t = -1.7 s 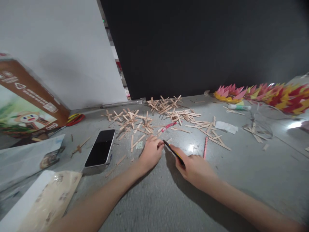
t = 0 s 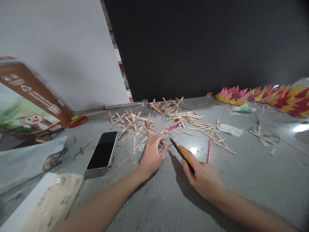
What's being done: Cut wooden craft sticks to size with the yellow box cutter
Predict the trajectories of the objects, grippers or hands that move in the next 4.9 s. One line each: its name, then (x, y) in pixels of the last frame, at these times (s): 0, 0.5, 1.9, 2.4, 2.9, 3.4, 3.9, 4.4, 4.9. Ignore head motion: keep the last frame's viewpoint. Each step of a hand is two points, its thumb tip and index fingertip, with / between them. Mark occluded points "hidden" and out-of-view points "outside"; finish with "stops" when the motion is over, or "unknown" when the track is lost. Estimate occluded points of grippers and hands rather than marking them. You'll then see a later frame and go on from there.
yellow and black box cutter: (182, 155) (188, 157) (178, 149) (181, 151) stops
left hand: (167, 143)/(166, 140) (169, 145)/(164, 133) (170, 149)/(171, 150) (172, 148)/(172, 155) (173, 148)/(173, 154) (172, 149)/(171, 156) (176, 151)/(172, 157) (173, 150)/(169, 159) (173, 154)/(173, 157)
right hand: (184, 162)/(180, 147) (192, 157)/(183, 148) (180, 151)/(173, 147) stops

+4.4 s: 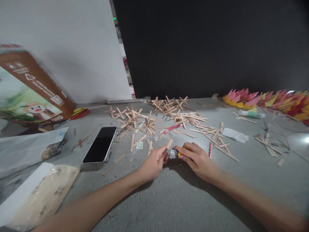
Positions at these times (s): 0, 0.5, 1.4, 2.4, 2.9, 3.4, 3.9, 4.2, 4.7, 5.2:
left hand: (171, 151)/(166, 160) (170, 155)/(170, 158) (168, 155)/(170, 157) (167, 159)/(169, 159) (167, 157)/(168, 159) (172, 149)/(165, 158) (169, 147)/(167, 158) (169, 148)/(166, 158) (171, 148)/(168, 158) (172, 149)/(169, 159)

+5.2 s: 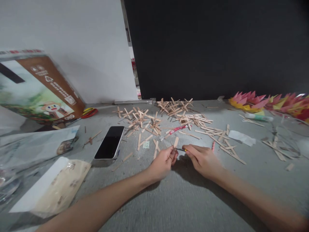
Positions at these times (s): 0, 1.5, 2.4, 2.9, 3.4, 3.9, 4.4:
yellow and black box cutter: (186, 151) (191, 152) (188, 156) (193, 151) (196, 147) (185, 156) (186, 155)
wooden craft stick: (175, 146) (179, 156) (171, 147) (173, 150) (181, 148) (174, 145) (173, 144)
left hand: (180, 149)/(176, 158) (181, 160)/(180, 164) (176, 150)/(176, 149) (181, 150)/(177, 154) (180, 155)/(179, 165) (174, 152)/(173, 161) (172, 150)/(172, 156)
right hand: (188, 152)/(182, 151) (182, 152)/(191, 162) (179, 159)/(177, 159) (184, 150)/(183, 152) (189, 149)/(187, 136) (187, 160)/(179, 152) (188, 160)/(181, 152)

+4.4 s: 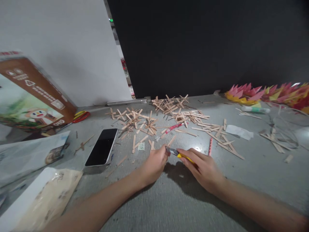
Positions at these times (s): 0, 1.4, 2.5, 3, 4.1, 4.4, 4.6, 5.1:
left hand: (168, 150)/(168, 157) (165, 155)/(168, 156) (161, 155)/(167, 156) (160, 154)/(164, 154) (162, 153)/(166, 155) (163, 155)/(166, 155) (164, 152)/(167, 156) (161, 154)/(166, 156)

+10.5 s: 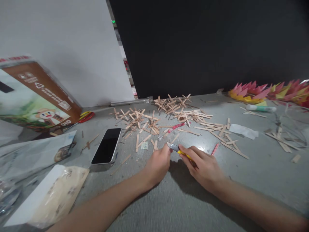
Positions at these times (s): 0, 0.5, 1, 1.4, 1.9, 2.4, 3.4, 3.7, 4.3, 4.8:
yellow and black box cutter: (183, 153) (195, 151) (185, 155) (185, 154) (185, 152) (189, 151) (184, 156) stops
right hand: (184, 156)/(178, 148) (192, 155)/(187, 148) (185, 158)/(179, 151) (185, 158)/(179, 151) (185, 157)/(180, 148) (189, 155)/(184, 147) (185, 161)/(178, 151) (185, 160)/(178, 154) (184, 158)/(178, 151) (186, 161)/(177, 153)

